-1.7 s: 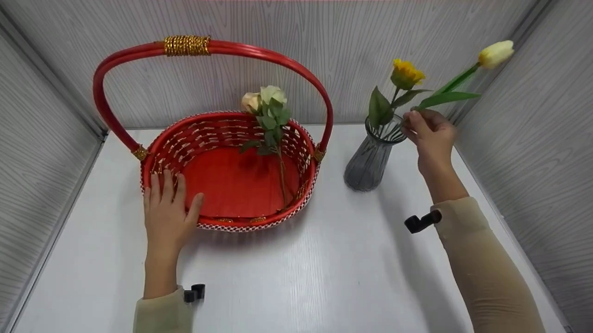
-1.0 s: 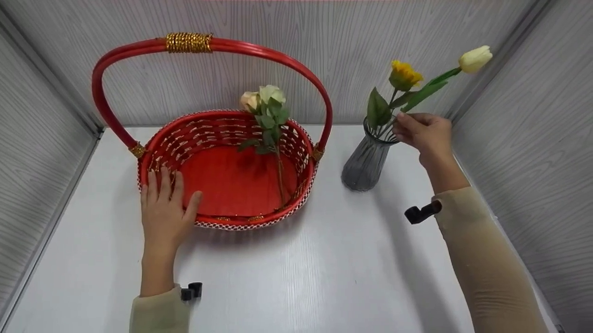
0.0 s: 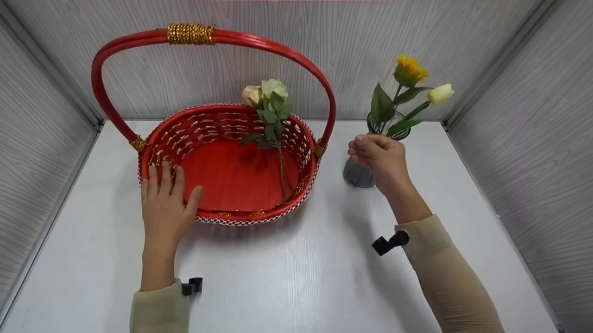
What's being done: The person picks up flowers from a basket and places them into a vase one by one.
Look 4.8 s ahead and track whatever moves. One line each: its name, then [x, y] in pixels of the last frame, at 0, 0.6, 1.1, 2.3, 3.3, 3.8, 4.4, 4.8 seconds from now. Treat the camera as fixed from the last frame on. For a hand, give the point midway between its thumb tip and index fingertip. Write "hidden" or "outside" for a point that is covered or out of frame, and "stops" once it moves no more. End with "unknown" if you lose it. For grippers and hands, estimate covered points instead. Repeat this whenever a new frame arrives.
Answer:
peach rose: [270, 133] [270, 133] [270, 133] [270, 133] [265, 139] [264, 139] [258, 140] [255, 142]
right hand: [350, 134] [287, 140] [277, 136] [278, 135] [275, 140] [273, 142] [268, 146] [265, 151]

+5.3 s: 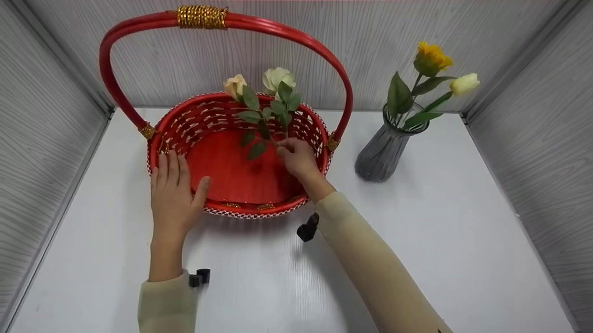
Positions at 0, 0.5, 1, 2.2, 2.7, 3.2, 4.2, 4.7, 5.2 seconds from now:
peach rose: [265, 129] [252, 132] [275, 113] [288, 132] [292, 143] [319, 148] [355, 152] [399, 125] [416, 90]
right hand: [273, 142] [265, 142] [273, 130] [288, 154] [297, 166] [320, 171] [347, 177] [379, 149] [401, 119]

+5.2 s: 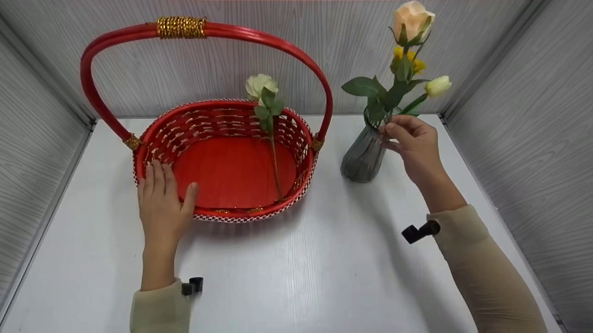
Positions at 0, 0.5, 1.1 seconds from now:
peach rose: [394, 94] [381, 80] [393, 48]
right hand: [381, 122] [382, 100] [387, 62]

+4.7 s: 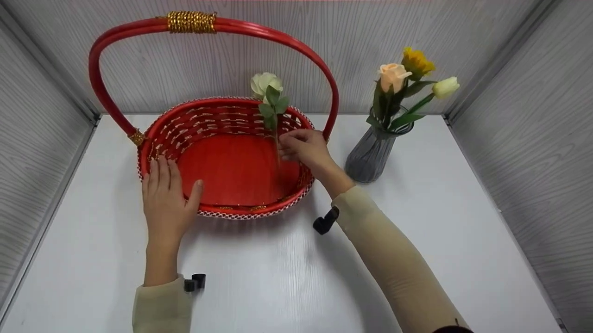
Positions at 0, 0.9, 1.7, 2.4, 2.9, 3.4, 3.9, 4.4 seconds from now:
white rose: [276, 130] [276, 130] [276, 129] [274, 128] [270, 129] [267, 131] [264, 132] [260, 130]
right hand: [277, 134] [272, 132] [273, 133] [273, 138] [271, 141] [267, 144] [263, 147] [258, 145]

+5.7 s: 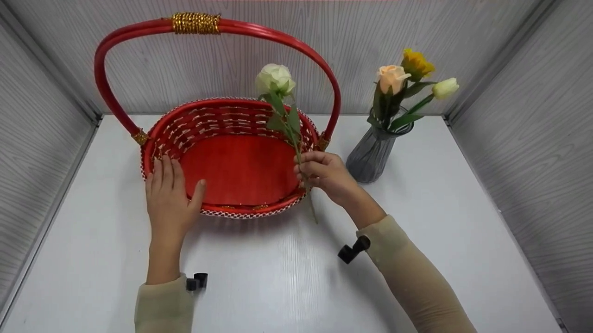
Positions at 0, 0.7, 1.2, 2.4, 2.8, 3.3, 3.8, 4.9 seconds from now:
white rose: [293, 138] [321, 150] [345, 156] [401, 144] [454, 117] [501, 84] [453, 70] [433, 68]
right hand: [294, 160] [324, 178] [346, 186] [380, 167] [416, 130] [450, 90] [416, 93] [409, 92]

